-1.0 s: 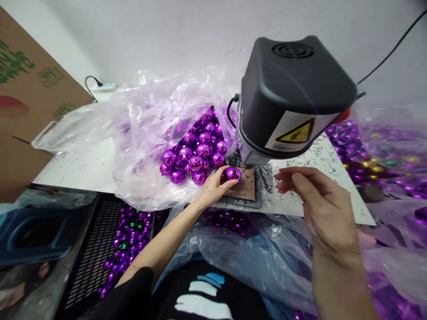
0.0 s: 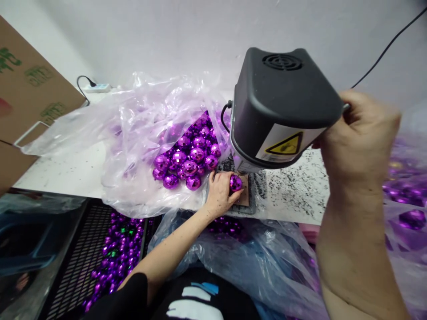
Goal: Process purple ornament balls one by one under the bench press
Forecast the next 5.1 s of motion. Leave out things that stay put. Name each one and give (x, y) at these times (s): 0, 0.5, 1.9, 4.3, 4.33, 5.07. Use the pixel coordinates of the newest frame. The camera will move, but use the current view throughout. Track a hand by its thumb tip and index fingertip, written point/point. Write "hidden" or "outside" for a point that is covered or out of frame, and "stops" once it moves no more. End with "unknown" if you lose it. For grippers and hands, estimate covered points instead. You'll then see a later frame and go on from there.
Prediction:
press lever with red knob: (336, 120) (310, 189) (341, 115) (335, 122) (335, 122) (310, 189)
purple ornament ball: (235, 183) (235, 184) (233, 197) hidden hidden hidden
left hand: (240, 189)/(235, 176) (241, 190)/(236, 177) (240, 211)/(235, 191) (241, 189)/(235, 175) stops
right hand: (323, 95)/(311, 115) (297, 179)/(287, 176) (314, 103)/(309, 127) (317, 99)/(311, 124) (316, 98)/(312, 124) (292, 178)/(292, 175)

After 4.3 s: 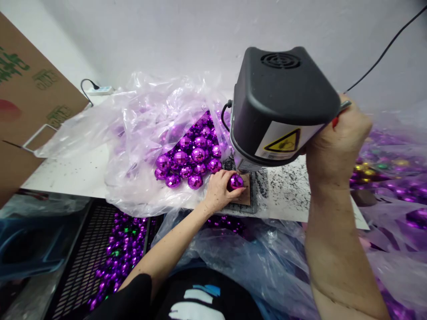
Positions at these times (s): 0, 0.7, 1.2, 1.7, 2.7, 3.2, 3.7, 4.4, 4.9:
press lever with red knob: (336, 119) (310, 186) (300, 193) (291, 191) (330, 121) (330, 121) (330, 121) (330, 121) (334, 116)
purple ornament ball: (214, 166) (214, 166) (214, 166) (214, 166) (214, 166) (217, 172) (219, 180) (235, 182) (235, 183)
left hand: (243, 188)/(237, 175) (241, 187)/(236, 177) (241, 188)/(236, 177) (242, 188)/(236, 178) (215, 231)/(216, 209) unknown
right hand: (316, 96)/(312, 122) (293, 177)/(293, 173) (285, 182)/(284, 176) (282, 187)/(279, 181) (228, 223)/(237, 231) unknown

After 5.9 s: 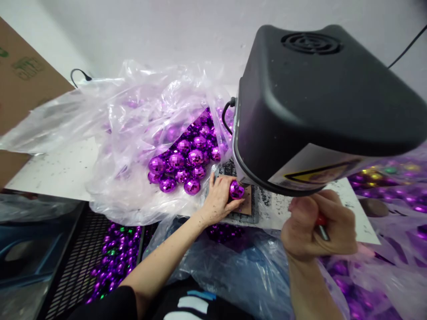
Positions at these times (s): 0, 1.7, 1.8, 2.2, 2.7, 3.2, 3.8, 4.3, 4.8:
press lever with red knob: (320, 220) hidden hidden (389, 129) (378, 123) (389, 122) (334, 218) (314, 220) (293, 199)
purple ornament ball: (192, 186) (193, 186) (195, 186) (217, 192) (232, 187) (237, 190) stops
left hand: (242, 198)/(240, 184) (201, 188)/(194, 177) (203, 187)/(196, 176) (220, 193)/(219, 178) (239, 195)/(232, 178) (242, 197)/(238, 181) stops

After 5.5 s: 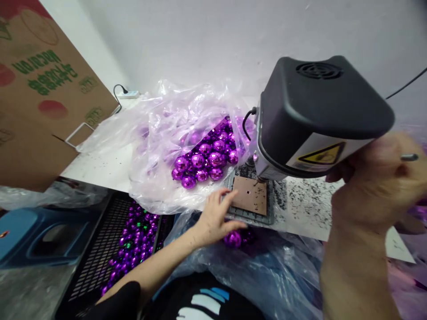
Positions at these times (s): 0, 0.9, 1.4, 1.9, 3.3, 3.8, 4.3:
press lever with red knob: (387, 159) (393, 133) (387, 126) (389, 127) (378, 132) (370, 130) hidden
purple ornament ball: (216, 159) (235, 194) (247, 190) (256, 192) (251, 189) (244, 182) (250, 190)
left hand: (243, 220)/(237, 190) (241, 193)/(238, 189) (252, 198)/(249, 179) (260, 202)/(256, 184) (259, 197)/(253, 180) (247, 183)/(245, 176) (256, 194)/(251, 181)
right hand: (380, 134)/(341, 153) (384, 106)/(342, 139) (366, 101)/(345, 137) (366, 100)/(345, 137) (377, 108)/(369, 123) (397, 95)/(354, 123) unknown

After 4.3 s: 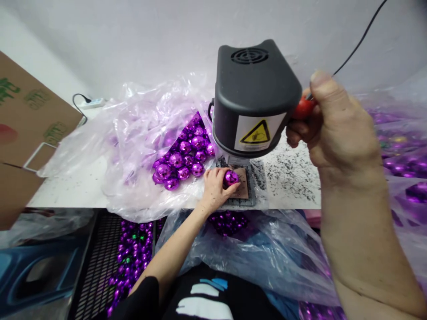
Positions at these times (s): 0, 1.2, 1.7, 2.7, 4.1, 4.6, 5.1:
press lever with red knob: hidden (297, 180) (278, 182) (317, 107) (311, 100) stops
purple ornament ball: hidden hidden hidden hidden (214, 183) (224, 177) (233, 179)
left hand: (237, 182)/(230, 171) (238, 182)/(232, 172) (238, 182)/(232, 172) (233, 191)/(225, 174) (213, 179)/(217, 175) (230, 181)/(223, 167) (239, 185)/(232, 170)

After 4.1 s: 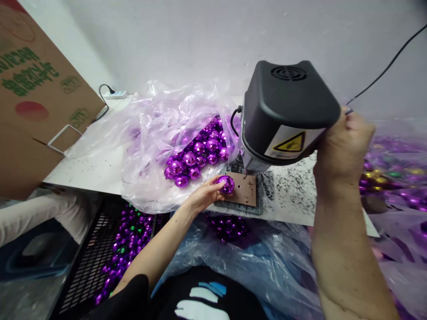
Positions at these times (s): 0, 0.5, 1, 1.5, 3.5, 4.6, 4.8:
press lever with red knob: (341, 118) (339, 119) (339, 119) (338, 149) (341, 121) (339, 119) (340, 117)
purple ornament ball: (225, 185) (234, 181) (242, 184) (241, 183) hidden hidden hidden
purple ornament ball: hidden hidden hidden hidden (228, 187) (240, 182) (242, 183)
left hand: (225, 181)/(228, 178) (240, 186)/(234, 171) (247, 191)/(243, 175) (248, 190)/(242, 177) (227, 181)/(231, 181) (246, 190)/(241, 175) (248, 190)/(243, 177)
right hand: (327, 101)/(314, 128) (328, 100)/(311, 128) (330, 100)/(311, 127) (336, 127)/(318, 151) (333, 98)/(314, 129) stops

